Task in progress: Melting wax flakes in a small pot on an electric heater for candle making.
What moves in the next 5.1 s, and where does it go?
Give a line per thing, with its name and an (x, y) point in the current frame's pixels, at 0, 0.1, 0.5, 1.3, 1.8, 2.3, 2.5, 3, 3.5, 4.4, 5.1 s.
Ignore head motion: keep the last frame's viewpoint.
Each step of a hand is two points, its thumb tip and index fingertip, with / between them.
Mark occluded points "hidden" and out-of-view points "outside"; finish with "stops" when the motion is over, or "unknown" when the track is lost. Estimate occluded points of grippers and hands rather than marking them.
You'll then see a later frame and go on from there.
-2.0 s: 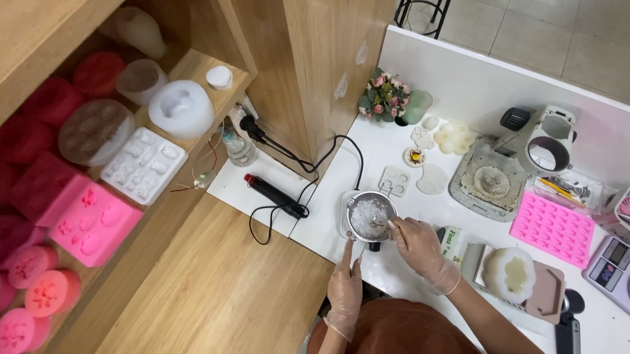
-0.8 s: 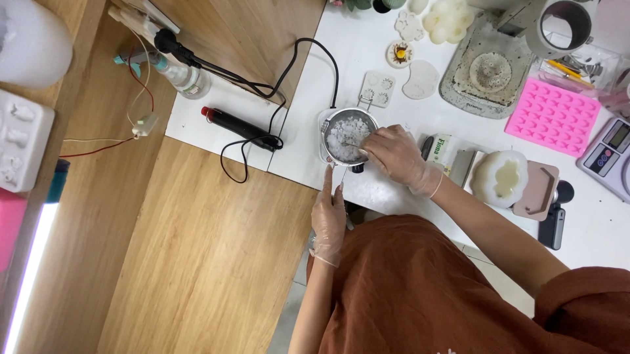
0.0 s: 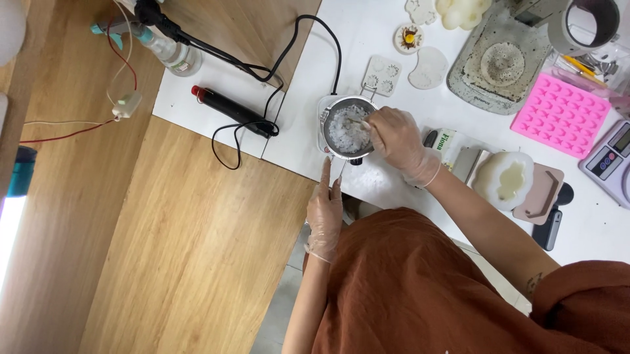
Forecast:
small gold stirring spoon: (358, 122) (354, 119) (347, 121) (345, 126) (345, 129) (351, 126) (345, 132) (350, 125) (361, 128) (366, 115) (351, 117)
right hand: (363, 124)/(367, 124) (360, 123)/(366, 124) (353, 122)/(359, 121) (352, 125)/(357, 121) (350, 122)/(356, 126) (351, 119)/(358, 126) (345, 124)/(352, 127) (357, 114)/(362, 117) (365, 126)/(370, 131) (368, 106)/(374, 115) (357, 111)/(359, 114)

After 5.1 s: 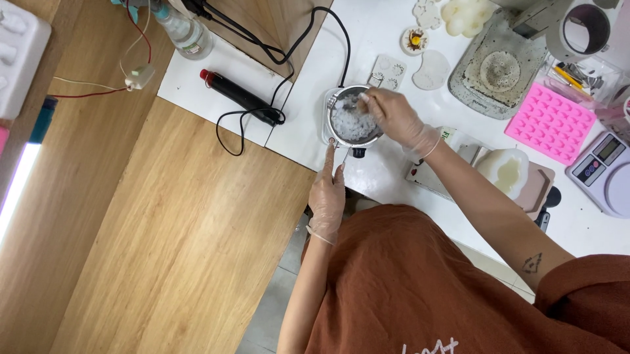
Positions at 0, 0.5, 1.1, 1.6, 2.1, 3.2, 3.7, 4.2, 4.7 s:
small gold stirring spoon: (359, 104) (372, 96) (371, 107) (368, 102) (376, 103) (359, 124) (355, 121) (356, 108) (371, 105)
right hand: (366, 98)/(366, 102) (371, 97)/(376, 96) (374, 102)/(377, 102) (369, 98)/(373, 100) (375, 92)/(377, 97) (366, 118)/(364, 121) (360, 122)/(361, 120) (363, 109)/(364, 108) (371, 107)/(372, 104)

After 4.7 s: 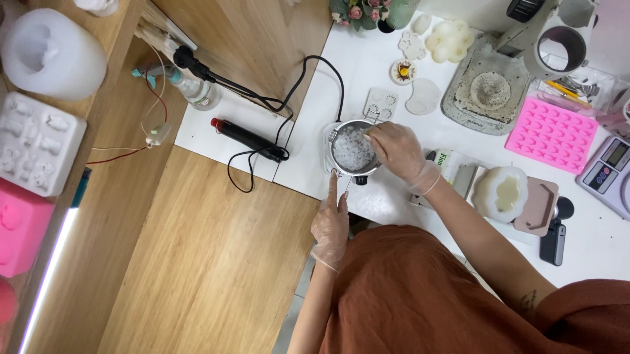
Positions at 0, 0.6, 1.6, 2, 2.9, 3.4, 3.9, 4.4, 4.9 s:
small gold stirring spoon: (367, 137) (375, 133) (364, 139) (361, 150) (349, 151) (365, 136) (367, 140) (361, 145) (369, 139)
right hand: (367, 138)/(368, 136) (374, 133)/(377, 132) (368, 140)/(368, 139) (366, 145)/(365, 146) (353, 150)/(354, 147) (367, 138)/(366, 139) (368, 140)/(370, 139) (368, 135)/(368, 137) (374, 134)/(375, 138)

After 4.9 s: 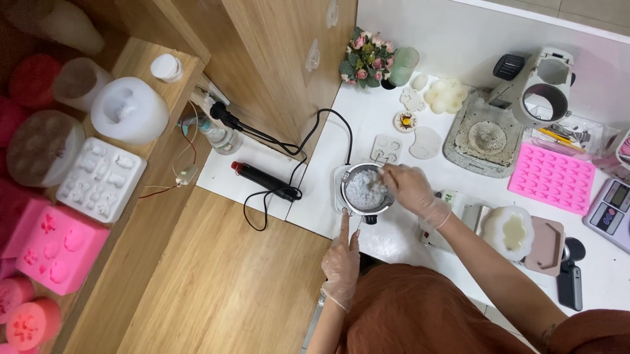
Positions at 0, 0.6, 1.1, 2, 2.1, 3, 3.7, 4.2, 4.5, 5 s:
right hand: (382, 172)/(383, 176) (381, 173)/(384, 180) (382, 176)/(382, 177) (376, 179)/(378, 178) (380, 181)/(381, 181) (379, 175)/(383, 177) (378, 178)/(379, 178) (384, 174)/(382, 173) (375, 183)/(376, 182) (386, 173)/(386, 171)

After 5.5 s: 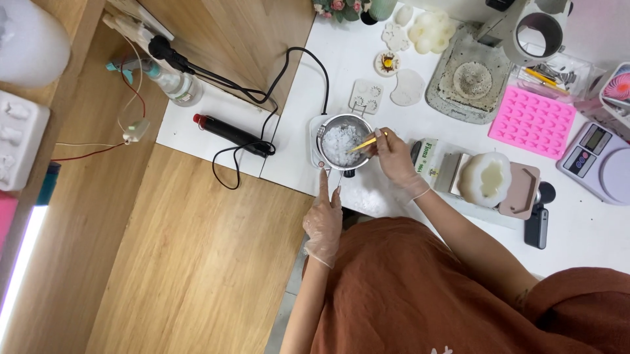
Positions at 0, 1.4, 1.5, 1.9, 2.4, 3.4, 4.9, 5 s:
small gold stirring spoon: (363, 145) (360, 149) (351, 151) (355, 125) (369, 135) (368, 151) (345, 162) (349, 152)
right hand: (378, 131)/(368, 138) (368, 154)/(367, 149) (363, 160)/(360, 154) (364, 134)/(362, 132) (371, 142)/(371, 141) (370, 153)/(371, 154) (357, 168)/(353, 165) (359, 157)/(356, 154)

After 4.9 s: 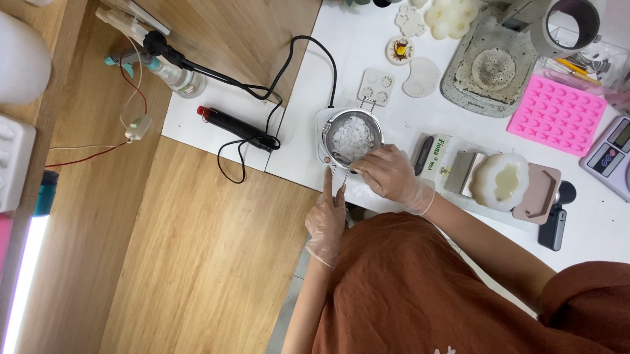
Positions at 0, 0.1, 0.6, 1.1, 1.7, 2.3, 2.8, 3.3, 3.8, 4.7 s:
small gold stirring spoon: (348, 163) (352, 151) (355, 151) (354, 145) (349, 152) (353, 150) (350, 147) (373, 134) (368, 147) (363, 153)
right hand: (359, 170)/(356, 166) (362, 157)/(360, 153) (366, 155)/(365, 155) (369, 147)/(368, 151) (358, 152)/(359, 154) (364, 149)/(364, 155) (360, 150)/(357, 145) (380, 139)/(378, 132) (371, 151)/(371, 146) (369, 150)/(371, 147)

